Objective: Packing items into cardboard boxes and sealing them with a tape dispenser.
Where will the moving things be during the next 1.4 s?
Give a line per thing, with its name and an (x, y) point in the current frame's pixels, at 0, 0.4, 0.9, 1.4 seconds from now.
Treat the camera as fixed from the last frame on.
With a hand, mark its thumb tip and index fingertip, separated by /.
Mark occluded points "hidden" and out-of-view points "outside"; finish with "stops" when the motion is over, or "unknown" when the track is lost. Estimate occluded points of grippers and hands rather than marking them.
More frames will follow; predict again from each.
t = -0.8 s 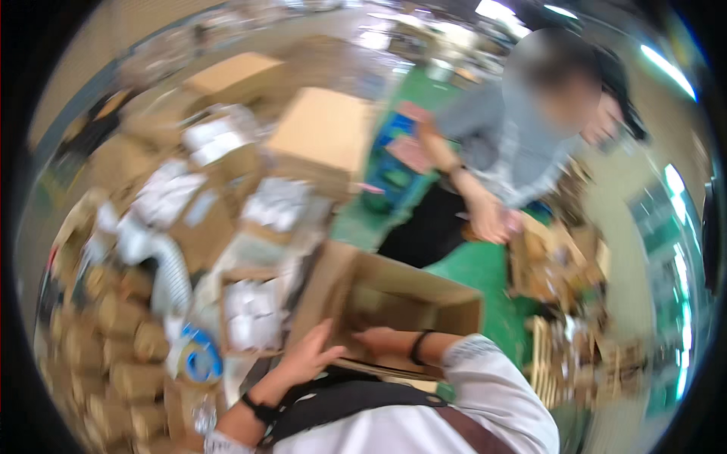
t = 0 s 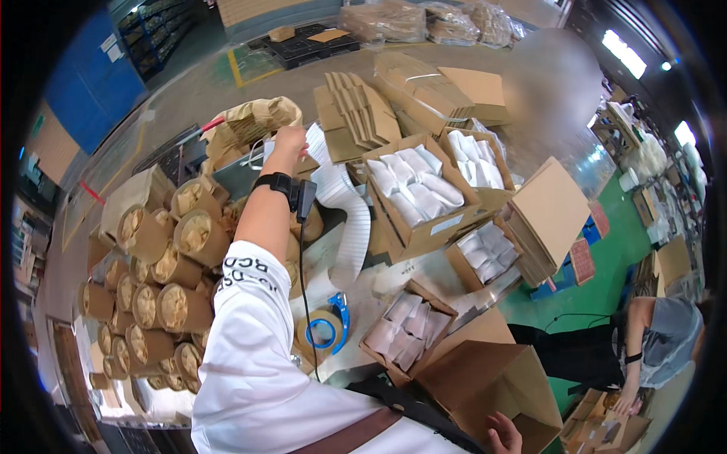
long folded cardboard insert: (304, 165) (304, 165) (308, 153) (266, 85)
left hand: (306, 131)/(309, 132) (297, 130)/(296, 131) (304, 173)/(300, 174) (271, 99)/(265, 107)
right hand: (493, 429)/(497, 413) (489, 434)/(490, 425) (481, 432)/(484, 425) (479, 432)/(484, 421)

